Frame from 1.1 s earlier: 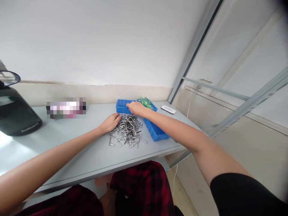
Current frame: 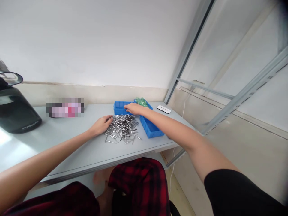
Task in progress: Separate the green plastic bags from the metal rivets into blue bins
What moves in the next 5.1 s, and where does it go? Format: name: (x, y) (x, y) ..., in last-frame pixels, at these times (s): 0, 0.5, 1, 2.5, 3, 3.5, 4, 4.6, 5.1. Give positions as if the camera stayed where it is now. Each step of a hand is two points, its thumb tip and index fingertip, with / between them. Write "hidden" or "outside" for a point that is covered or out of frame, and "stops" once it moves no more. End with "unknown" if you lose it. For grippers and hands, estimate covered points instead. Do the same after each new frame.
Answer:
metal rivet: hidden hidden hidden hidden (124, 127) (127, 128) (128, 128) (129, 129) (130, 127)
left hand: (113, 118)/(114, 116) (110, 113)/(111, 112) (103, 128)/(105, 127) (108, 132)/(110, 132) (121, 126)/(124, 125) (124, 130)/(127, 128) (126, 132)/(128, 128) (127, 132)/(130, 129) (125, 131)/(127, 131)
right hand: (127, 111)/(125, 110) (125, 110)/(124, 109) (127, 123)/(125, 122) (122, 134)/(121, 132) (125, 132)/(123, 128) (130, 130)/(126, 127) (129, 130)/(125, 128) (129, 131)/(128, 129) (133, 129)/(131, 126)

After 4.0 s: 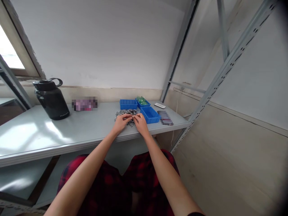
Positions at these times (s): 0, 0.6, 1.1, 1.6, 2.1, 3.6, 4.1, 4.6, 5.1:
metal rivet: (133, 116) (134, 117) (134, 115) (132, 117) (132, 116) (147, 108) hidden hidden hidden
left hand: (132, 118)/(133, 116) (132, 118)/(134, 118) (131, 118)/(132, 119) (131, 117)/(131, 117) (130, 117)/(132, 118) (125, 116)/(127, 114) (125, 117)/(128, 116) (125, 117)/(128, 116) (130, 117)/(132, 117)
right hand: (134, 118)/(131, 117) (134, 117)/(133, 117) (136, 116)/(135, 115) (133, 119)/(131, 119) (133, 118)/(132, 118) (149, 106)/(148, 107) (135, 122)/(132, 122) (137, 117)/(135, 119) (132, 118)/(130, 118)

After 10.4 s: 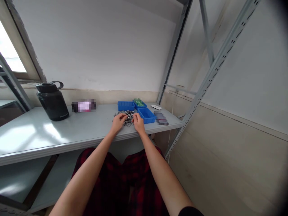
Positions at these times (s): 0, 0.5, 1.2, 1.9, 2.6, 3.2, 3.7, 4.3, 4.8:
metal rivet: (132, 115) (130, 118) (128, 117) (128, 116) (128, 115) (129, 117) (132, 116) (131, 115) (137, 107)
right hand: (134, 115)/(132, 117) (129, 119)/(126, 121) (129, 118)/(128, 117) (129, 118)/(128, 118) (128, 118)/(128, 115) (131, 117)/(129, 119) (134, 116)/(132, 119) (133, 116)/(131, 118) (140, 108)/(138, 109)

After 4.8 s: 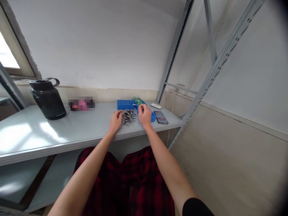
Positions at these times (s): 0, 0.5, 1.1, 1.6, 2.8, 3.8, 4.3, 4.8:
left hand: (121, 113)/(123, 112) (121, 117)/(124, 115) (121, 117)/(125, 116) (122, 117)/(125, 116) (120, 115)/(122, 115) (127, 117)/(128, 116) (125, 114)/(128, 114) (126, 117)/(127, 116)
right hand: (140, 107)/(138, 108) (135, 118)/(134, 119) (138, 119)/(136, 119) (136, 118)/(135, 118) (130, 118)/(128, 116) (128, 118)/(126, 118) (129, 118)/(127, 115) (129, 118)/(126, 115)

